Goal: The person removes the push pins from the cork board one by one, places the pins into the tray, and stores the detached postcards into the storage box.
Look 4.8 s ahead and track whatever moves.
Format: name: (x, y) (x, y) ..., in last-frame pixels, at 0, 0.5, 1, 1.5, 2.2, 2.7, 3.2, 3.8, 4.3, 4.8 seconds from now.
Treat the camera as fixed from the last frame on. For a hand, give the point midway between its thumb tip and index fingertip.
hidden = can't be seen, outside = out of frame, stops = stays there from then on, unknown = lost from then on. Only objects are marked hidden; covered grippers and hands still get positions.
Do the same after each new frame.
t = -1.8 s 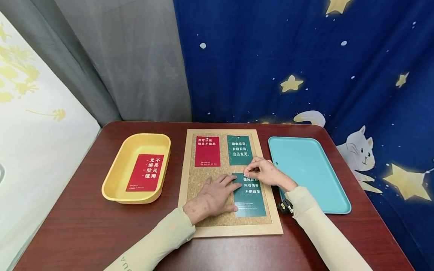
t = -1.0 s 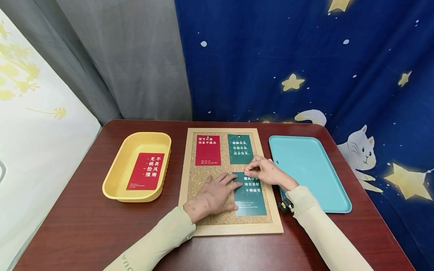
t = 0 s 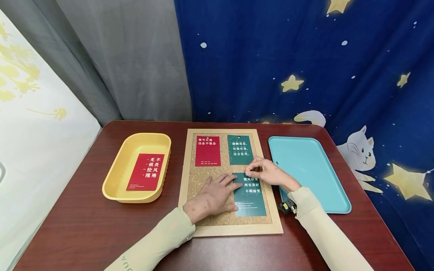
small metal push pin: (245, 173) (246, 172) (248, 168) (254, 164) (264, 160) (272, 159) (277, 161) (279, 165) stops
right hand: (242, 174) (243, 173) (245, 170) (251, 165) (262, 159) (270, 159) (274, 160) (276, 165) stops

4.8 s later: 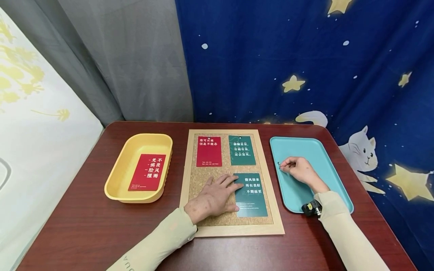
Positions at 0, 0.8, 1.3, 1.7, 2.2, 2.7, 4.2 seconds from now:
right hand: (278, 168) (276, 162) (270, 161) (262, 162) (257, 167) (256, 169) unknown

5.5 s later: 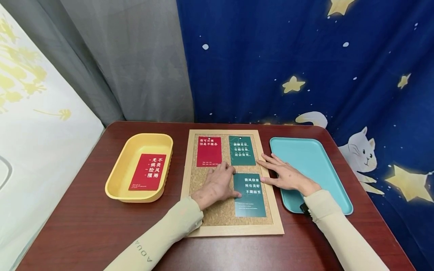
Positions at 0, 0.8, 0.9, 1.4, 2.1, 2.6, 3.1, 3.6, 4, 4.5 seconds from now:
green postcard with white text: (250, 195) (248, 194) (248, 194) (246, 188) (241, 179) (238, 177) (230, 172) (219, 167) (211, 163) (200, 161)
left hand: (235, 185) (234, 184) (234, 184) (234, 180) (234, 174) (233, 173) (225, 165) (215, 159) (205, 155) (195, 151)

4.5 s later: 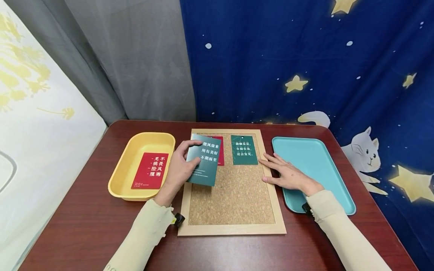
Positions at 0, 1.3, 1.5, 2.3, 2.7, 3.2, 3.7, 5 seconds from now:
green postcard with white text: (203, 160) (169, 156) (164, 156) (151, 159) (147, 161) (149, 164) (150, 167) (152, 170)
left hand: (197, 150) (160, 147) (155, 147) (141, 149) (138, 152) (139, 154) (143, 159) (142, 161)

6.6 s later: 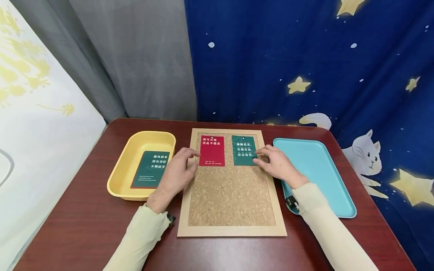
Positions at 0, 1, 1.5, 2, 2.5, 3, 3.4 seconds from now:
right hand: (251, 158) (223, 151) (219, 150) (212, 146) (211, 144) stops

